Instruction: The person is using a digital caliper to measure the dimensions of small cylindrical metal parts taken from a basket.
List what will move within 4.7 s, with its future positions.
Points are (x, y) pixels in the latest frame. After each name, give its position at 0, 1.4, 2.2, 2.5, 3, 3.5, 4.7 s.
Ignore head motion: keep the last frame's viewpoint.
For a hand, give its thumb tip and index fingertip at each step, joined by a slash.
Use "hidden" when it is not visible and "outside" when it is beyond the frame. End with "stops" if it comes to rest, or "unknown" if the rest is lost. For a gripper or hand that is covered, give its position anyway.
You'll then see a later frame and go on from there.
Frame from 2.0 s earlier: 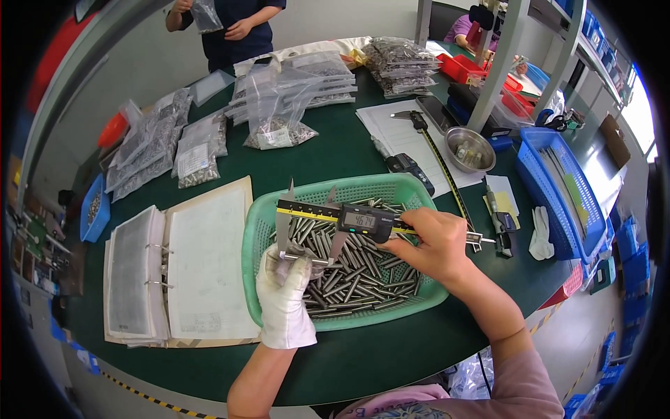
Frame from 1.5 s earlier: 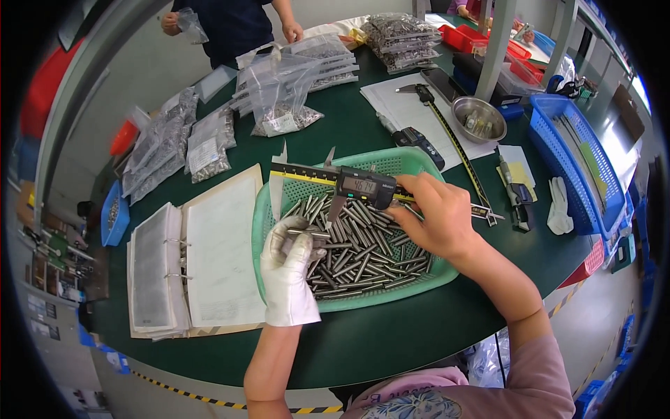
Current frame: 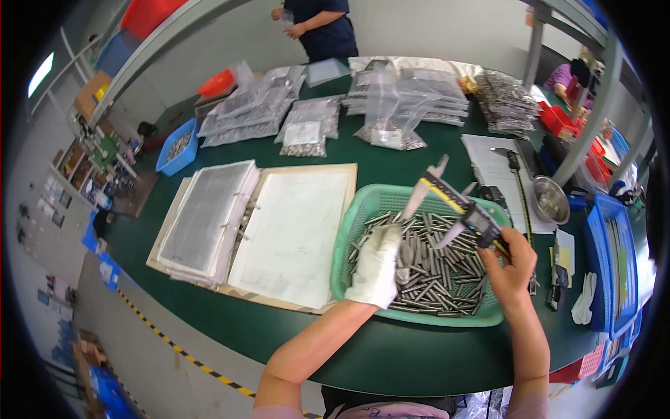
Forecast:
digital caliper: (476, 220) (466, 241) (467, 239) (468, 240) (463, 235) (457, 240) (452, 244)
left hand: (394, 224)/(400, 233) (414, 248)/(415, 226) (408, 241)/(409, 222) (411, 241)/(412, 223) (410, 241)/(414, 226) (413, 245)/(415, 234) (414, 245)/(416, 224)
right hand: (481, 250)/(494, 231) (479, 260)/(488, 237) (480, 259)/(490, 238) (479, 259)/(490, 240) (475, 261)/(485, 240) (472, 261)/(481, 245) (472, 262)/(477, 251)

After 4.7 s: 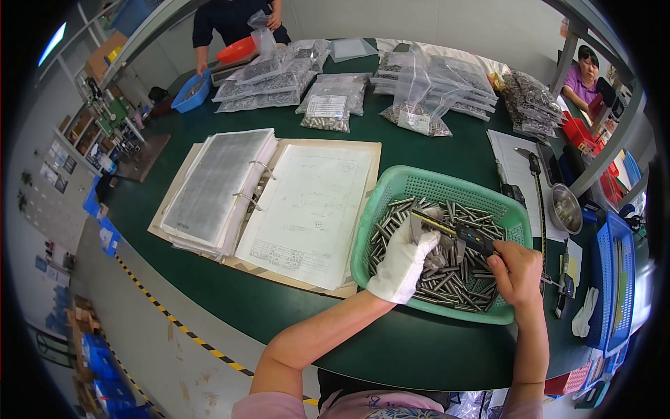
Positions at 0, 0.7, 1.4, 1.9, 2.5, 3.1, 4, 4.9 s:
digital caliper: (472, 238) (472, 237) (475, 238) (487, 235) (490, 236) (491, 236) (483, 228) (480, 229)
cylindrical steel pin: (439, 247) (438, 249) (439, 252) (441, 254) (440, 253) (438, 251) (433, 229) (432, 232)
left hand: (437, 233)/(440, 213) (437, 235)/(441, 213) (441, 234)/(442, 213) (444, 236)/(443, 214) (441, 235)/(440, 210) (438, 234)/(437, 213) (424, 229)/(426, 214) (421, 231)/(428, 215)
right hand: (490, 258)/(495, 248) (489, 259)/(496, 248) (492, 260)/(497, 247) (496, 262)/(506, 242) (497, 263)/(509, 242) (498, 261)/(511, 243) (488, 253)/(506, 236) (486, 253)/(505, 240)

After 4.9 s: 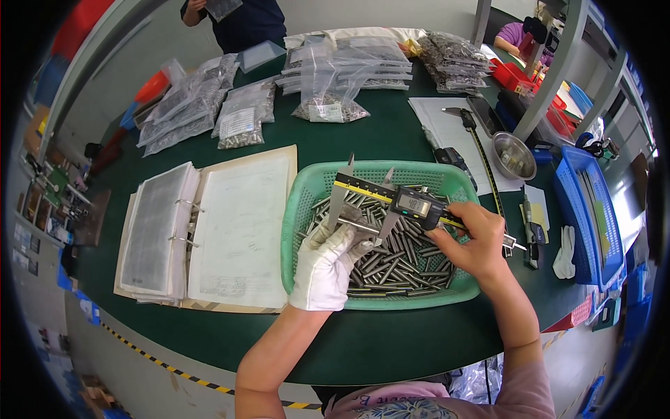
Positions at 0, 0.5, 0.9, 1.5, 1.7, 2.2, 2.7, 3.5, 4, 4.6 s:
digital caliper: (416, 206) (410, 207) (410, 207) (407, 210) (406, 210) (407, 208) (417, 208) (416, 199) (413, 189) (414, 196)
left hand: (346, 229)/(350, 209) (344, 232)/(342, 206) (340, 226)/(343, 209) (349, 232)/(349, 210) (348, 233)/(347, 213) (349, 231)/(347, 212) (358, 229)/(357, 214) (346, 227)/(348, 208) (319, 222)/(328, 200) (370, 235)/(368, 217)
right hand: (430, 230)/(447, 211) (425, 234)/(449, 218) (427, 232)/(446, 213) (423, 236)/(451, 220) (422, 237)/(450, 220) (422, 235)/(448, 217) (430, 231)/(450, 211) (431, 224)/(446, 204) (430, 217)/(452, 199) (428, 224)/(450, 197)

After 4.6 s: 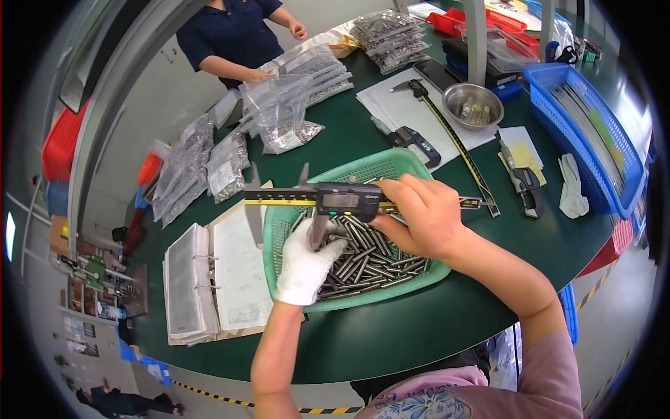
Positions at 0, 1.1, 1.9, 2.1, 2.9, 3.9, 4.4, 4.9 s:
digital caliper: (345, 200) (368, 199) (362, 206) (361, 205) (361, 204) (360, 210) (353, 209) (352, 190)
left hand: (341, 242)/(334, 227) (309, 239)/(300, 230) (299, 247)/(297, 226) (300, 245)/(297, 227) (302, 242)/(294, 228) (307, 245)/(306, 236) (297, 243)/(298, 231) (282, 237)/(277, 225)
right hand: (375, 219)/(380, 189) (392, 218)/(391, 194) (385, 224)/(394, 201) (383, 225)/(395, 202) (384, 222)/(389, 196) (381, 233)/(397, 205) (376, 229)/(390, 202) (380, 209)/(386, 184)

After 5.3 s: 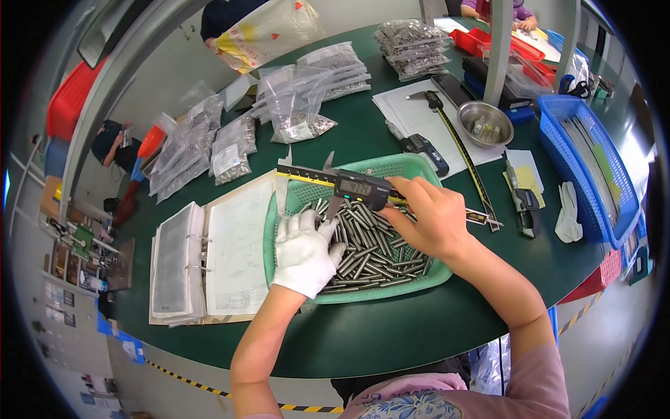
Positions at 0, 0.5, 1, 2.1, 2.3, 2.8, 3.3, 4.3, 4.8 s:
digital caliper: (359, 189) (396, 194) (381, 193) (376, 208) (376, 208) (372, 210) (365, 213) (366, 214) (376, 210)
cylindrical steel pin: hidden (337, 231) (325, 229) (326, 238) (325, 238) (318, 239) (315, 241) (317, 241) (323, 239)
left hand: (340, 245)/(330, 221) (348, 236)/(338, 223) (316, 230)/(309, 220) (316, 240)/(311, 223) (315, 240)/(309, 222) (309, 244)/(301, 231) (311, 247)/(303, 218) (315, 241)/(311, 224) (317, 242)/(314, 225)
right hand: (384, 211)/(393, 184) (415, 217)/(417, 188) (402, 216)/(406, 191) (397, 227)/(398, 201) (401, 225)/(401, 202) (392, 229)/(399, 204) (387, 234)/(401, 209) (386, 237)/(401, 211) (392, 233)/(406, 209)

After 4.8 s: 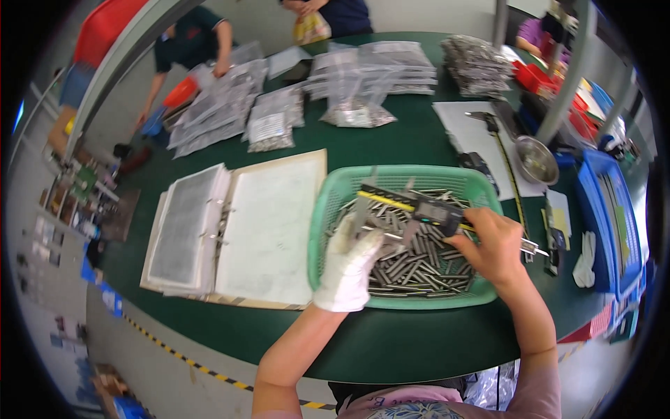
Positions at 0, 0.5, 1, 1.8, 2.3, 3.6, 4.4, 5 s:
digital caliper: (435, 214) (442, 210) (426, 215) (427, 190) (433, 194) (438, 205) stops
left hand: (378, 234)/(372, 216) (384, 229)/(379, 220) (372, 235)/(373, 219) (396, 231)/(386, 212) (410, 243)/(401, 221) (379, 223)/(376, 206) (379, 224)/(376, 206) (368, 221)/(364, 203)
right hand: (446, 240)/(465, 219) (451, 237)/(470, 216) (442, 239)/(462, 218) (444, 219)/(459, 192) (446, 222)/(461, 198) (452, 230)/(464, 207) stops

